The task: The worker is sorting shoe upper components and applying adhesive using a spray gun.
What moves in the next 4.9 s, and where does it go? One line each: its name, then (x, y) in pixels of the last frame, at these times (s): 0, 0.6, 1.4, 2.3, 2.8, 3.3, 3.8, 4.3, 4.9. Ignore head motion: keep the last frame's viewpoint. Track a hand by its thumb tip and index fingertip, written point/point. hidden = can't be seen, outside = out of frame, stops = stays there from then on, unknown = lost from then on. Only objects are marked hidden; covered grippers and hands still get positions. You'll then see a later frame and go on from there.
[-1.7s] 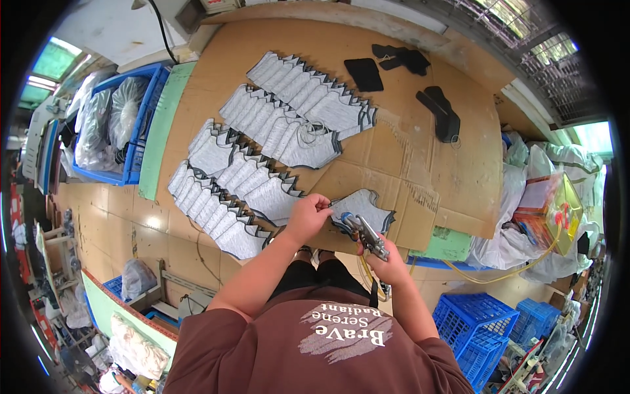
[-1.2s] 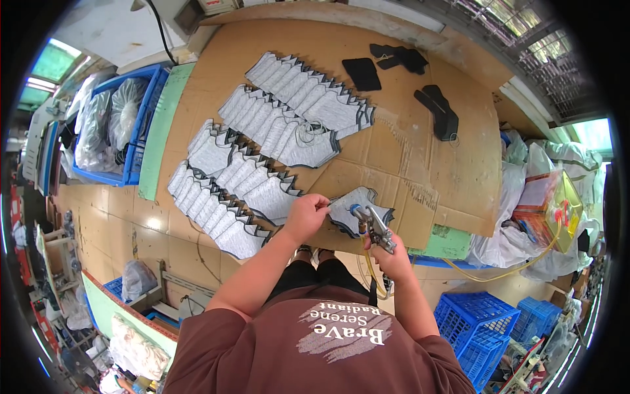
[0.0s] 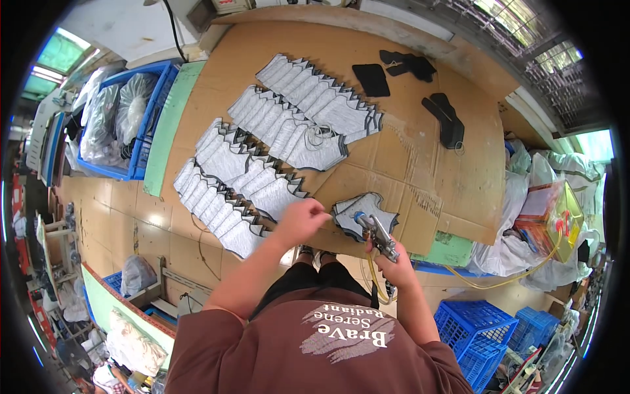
metal adhesive spray gun: (378, 235) (373, 239) (394, 231) (372, 235) (392, 230) (390, 234) (374, 236) (377, 233) (391, 231)
gray fabric shoe upper: (361, 214) (364, 213) (295, 183) (230, 167) (230, 167) (230, 167) hidden hidden hidden
gray fabric shoe upper: hidden hidden (359, 215) (364, 211) (359, 214) (284, 175) (238, 174) stops
gray fabric shoe upper: hidden hidden hidden hidden hidden (358, 213) (358, 213) (362, 212) (346, 208)
left hand: (319, 214)/(315, 210) (335, 220)/(330, 215) (262, 189)/(262, 187) (340, 218)/(337, 204) (338, 214)/(334, 203) (254, 182)/(252, 181) (305, 201)/(302, 190) (336, 214)/(334, 202) (314, 202)/(312, 198)
right hand: (377, 258)/(371, 245) (372, 259)/(366, 246) (387, 255)/(382, 233) (369, 254)/(364, 241) (384, 251)/(382, 238) (386, 258)/(381, 234) (372, 257)/(365, 241) (373, 253)/(369, 243) (383, 247)/(381, 233)

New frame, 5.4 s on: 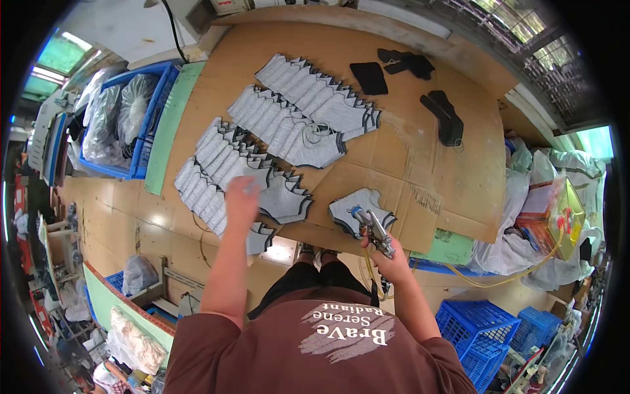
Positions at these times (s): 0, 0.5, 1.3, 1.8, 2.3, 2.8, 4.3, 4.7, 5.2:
metal adhesive spray gun: (375, 232) (370, 234) (387, 231) (375, 234) (381, 230) (394, 229) (383, 229) (386, 229) (377, 235)
gray fabric shoe upper: (357, 209) (362, 208) (279, 185) (250, 183) (250, 183) (250, 183) hidden hidden hidden
gray fabric shoe upper: hidden hidden (361, 210) (361, 210) (363, 208) (354, 210) (254, 195) (254, 195) hidden
gray fabric shoe upper: hidden hidden hidden hidden hidden hidden (357, 211) (352, 212) (261, 198)
left hand: (258, 189)/(253, 182) (334, 213)/(332, 203) (253, 191)/(252, 185) (331, 210)/(328, 196) (340, 213)/(338, 200) (325, 205)/(324, 200) (334, 214)/(330, 211) (326, 215)/(322, 211) (245, 200)/(242, 197)
right hand: (374, 254)/(366, 239) (369, 252)/(364, 242) (382, 253)/(377, 237) (370, 252)/(366, 238) (376, 251)/(373, 241) (384, 249)/(383, 232) (379, 250)/(375, 242) (380, 248)/(377, 233) (374, 256)/(368, 242)

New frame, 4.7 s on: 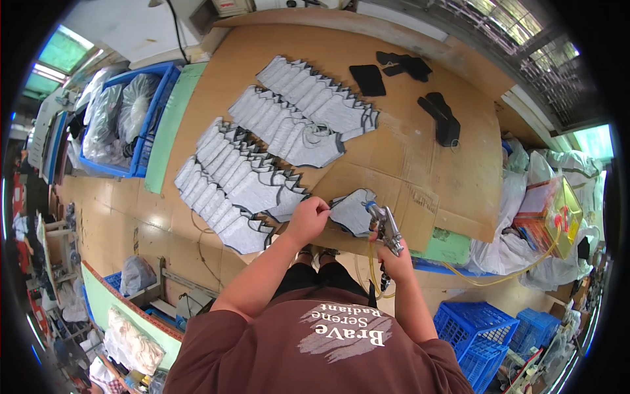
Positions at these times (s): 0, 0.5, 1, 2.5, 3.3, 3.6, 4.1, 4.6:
metal adhesive spray gun: (386, 228) (376, 234) (371, 233) (376, 228) (370, 231) (377, 230) (392, 228) (391, 225)
gray fabric shoe upper: (352, 211) (263, 197) stops
gray fabric shoe upper: hidden (359, 209) (363, 209) (194, 181) stops
left hand: (326, 213)/(323, 210) (246, 199)/(243, 196) (339, 216)/(333, 205) (172, 187)/(171, 183) (340, 214)/(341, 198) (340, 213)/(341, 199) (340, 214)/(340, 201) (331, 200)/(332, 195)
right hand: (380, 247)/(376, 232) (374, 255)/(368, 241) (369, 253)/(364, 244) (371, 249)/(366, 234) (366, 252)/(363, 241) (369, 250)/(368, 239) (383, 248)/(381, 236) (382, 251)/(380, 232)

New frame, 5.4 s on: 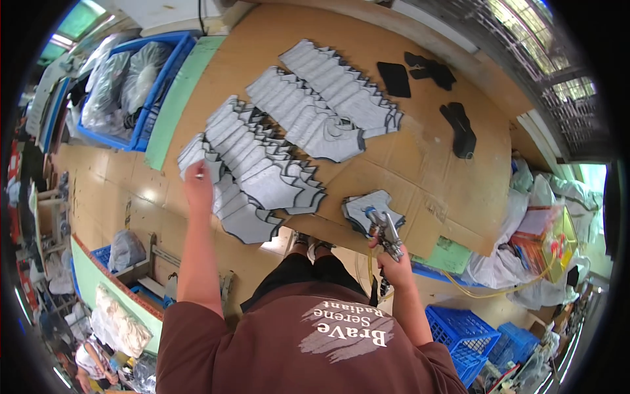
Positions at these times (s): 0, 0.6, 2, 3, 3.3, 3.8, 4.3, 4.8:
metal adhesive spray gun: (386, 233) (385, 234) (388, 233) (395, 230) (395, 231) (403, 231) (387, 233) (382, 231)
gray fabric shoe upper: (368, 210) (374, 211) (209, 180) (209, 180) (209, 180) (209, 180) hidden hidden
gray fabric shoe upper: hidden hidden (367, 211) (366, 213) (367, 213) (343, 206) (217, 187) (214, 189)
left hand: (209, 170)/(206, 165) (348, 215)/(344, 203) (243, 184)/(239, 180) (344, 214)/(341, 206) (345, 213)/(341, 206) (306, 204)/(303, 203) (216, 189)/(210, 180) (350, 216)/(349, 196)
right hand: (379, 255)/(375, 237) (377, 253)/(375, 244) (382, 256)/(377, 239) (386, 249)/(385, 240) (387, 250)/(385, 242) (392, 256)/(390, 235) (381, 252)/(377, 236) (377, 252)/(373, 241)

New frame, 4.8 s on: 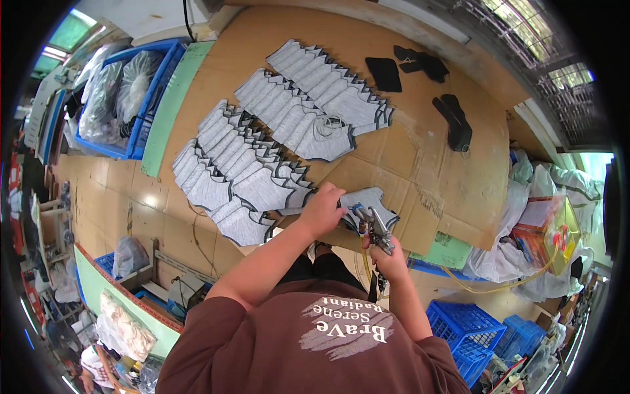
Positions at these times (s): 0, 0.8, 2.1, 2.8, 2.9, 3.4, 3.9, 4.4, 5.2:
metal adhesive spray gun: (375, 228) (395, 223) (375, 231) (392, 226) (391, 228) (376, 233) (378, 234) (378, 232) (397, 224)
gray fabric shoe upper: (366, 206) (359, 208) (213, 201) (213, 201) (213, 201) hidden hidden hidden hidden
gray fabric shoe upper: hidden hidden (365, 208) (357, 211) (341, 207) (221, 202) stops
gray fabric shoe upper: hidden hidden hidden hidden hidden (348, 209) (365, 207) (366, 207) (361, 208)
left hand: (343, 214)/(342, 194) (341, 207)/(341, 195) (341, 217)/(339, 202) (335, 210)/(332, 200) (309, 206)/(306, 201) (214, 203)/(211, 198) (339, 205)/(338, 201) (335, 201)/(337, 196) (333, 200)/(336, 195)
right hand: (371, 248)/(367, 237) (385, 246)/(383, 229) (370, 250)/(367, 244) (384, 247)/(382, 232) (383, 251)/(380, 232) (374, 254)/(367, 237) (378, 255)/(372, 242) (373, 250)/(370, 243) (388, 246)/(386, 232)

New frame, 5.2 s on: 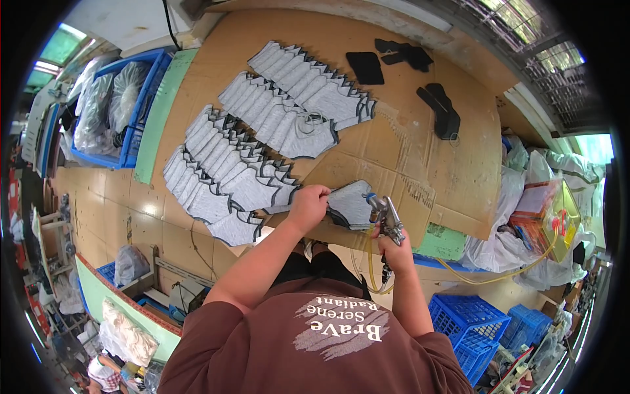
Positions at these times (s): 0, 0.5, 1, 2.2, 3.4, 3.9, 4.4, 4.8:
metal adhesive spray gun: (387, 218) (383, 221) (369, 224) (389, 223) (364, 226) (385, 221) (376, 226) (369, 226)
gray fabric shoe upper: (349, 203) (231, 209) (215, 211) (215, 211) hidden hidden hidden hidden
gray fabric shoe upper: hidden (351, 204) (355, 202) (330, 197) (223, 215) (223, 215) hidden hidden
gray fabric shoe upper: hidden hidden hidden (359, 211) (355, 200) (350, 203) (256, 225) (242, 224)
left hand: (322, 196)/(325, 192) (205, 220)/(206, 214) (327, 212)/(323, 198) (300, 207)/(295, 201) (333, 211)/(330, 197) (332, 210)/(330, 198) (231, 228)/(229, 224) (233, 219)/(228, 213)
right hand: (379, 240)/(377, 225) (378, 246)/(372, 225) (366, 245)/(361, 236) (381, 249)/(376, 229) (362, 246)/(358, 237) (377, 242)/(374, 229) (373, 250)/(368, 231) (365, 248)/(359, 233)

